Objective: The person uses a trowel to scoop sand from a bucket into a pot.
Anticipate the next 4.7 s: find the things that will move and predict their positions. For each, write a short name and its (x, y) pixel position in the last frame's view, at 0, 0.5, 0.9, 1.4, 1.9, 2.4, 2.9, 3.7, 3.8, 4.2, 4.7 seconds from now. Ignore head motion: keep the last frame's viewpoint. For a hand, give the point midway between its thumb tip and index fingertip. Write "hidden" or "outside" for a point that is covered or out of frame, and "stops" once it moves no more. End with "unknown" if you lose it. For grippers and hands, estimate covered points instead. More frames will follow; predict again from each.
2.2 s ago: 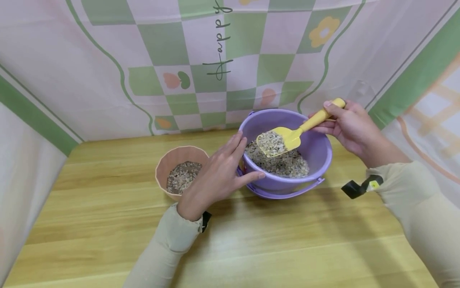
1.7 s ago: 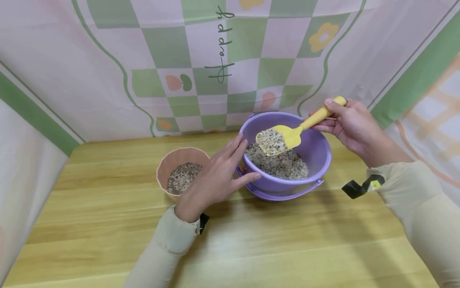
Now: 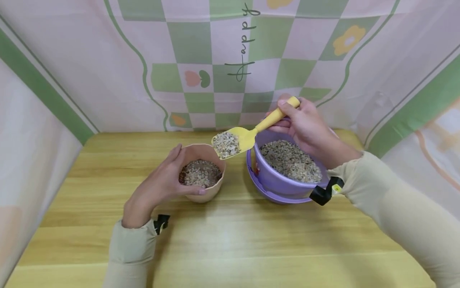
yellow plastic trowel: (255, 130) (240, 134) (231, 136) (227, 133) (239, 124) (286, 108) (312, 111) (325, 125) (325, 125) (327, 130) (329, 132)
right hand: (289, 101) (272, 104) (258, 106) (251, 106) (273, 95) (331, 80) (357, 86) (368, 102) (367, 104) (365, 108) (356, 109)

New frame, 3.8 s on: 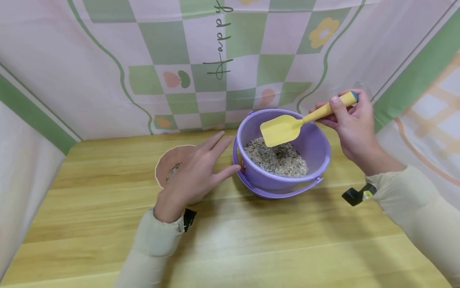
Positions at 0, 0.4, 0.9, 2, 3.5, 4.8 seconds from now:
yellow plastic trowel: (305, 119) (307, 124) (310, 125) (307, 126) (296, 135) (287, 138)
left hand: (247, 152) (261, 148) (269, 150) (269, 155) stops
right hand: (344, 95) (342, 99) (333, 101) (324, 106) (314, 112) (309, 112)

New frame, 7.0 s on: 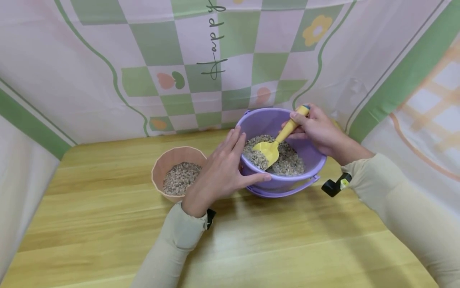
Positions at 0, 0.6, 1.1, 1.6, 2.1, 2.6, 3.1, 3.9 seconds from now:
yellow plastic trowel: (279, 140) (279, 140) (280, 140) (281, 138) (282, 137) (286, 136) (289, 133) (296, 129)
right hand: (301, 114) (303, 113) (304, 113) (307, 111) (309, 111) (316, 109) (320, 107) (329, 103)

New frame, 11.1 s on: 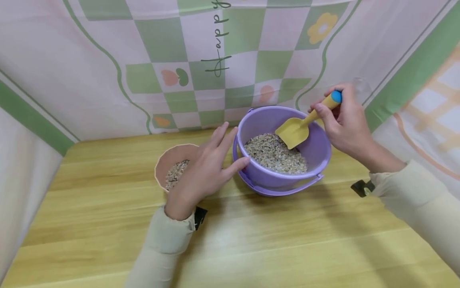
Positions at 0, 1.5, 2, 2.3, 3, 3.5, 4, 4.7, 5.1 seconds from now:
yellow plastic trowel: (307, 121) (303, 125) (299, 129) (299, 128) (293, 133) (291, 133) (287, 135) (286, 137) (286, 139)
left hand: (253, 142) (269, 150) stops
right hand: (330, 100) (320, 109) (319, 109) (319, 110) (314, 112) (310, 113) stops

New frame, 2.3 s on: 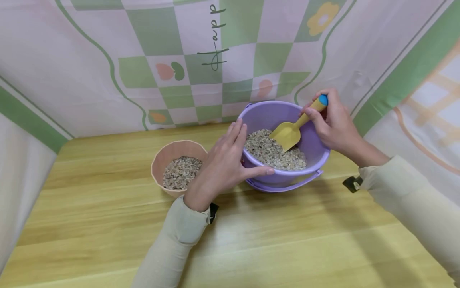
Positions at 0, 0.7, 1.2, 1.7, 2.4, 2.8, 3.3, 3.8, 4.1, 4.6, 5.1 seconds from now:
yellow plastic trowel: (298, 124) (292, 129) (290, 129) (287, 131) (285, 133) (285, 135) (284, 136) (284, 137) (283, 137) (285, 135) (287, 134)
right hand: (319, 105) (314, 107) (309, 108) (305, 109) (306, 108) (307, 107) (307, 108) (309, 108) (309, 108) (312, 106) (318, 104)

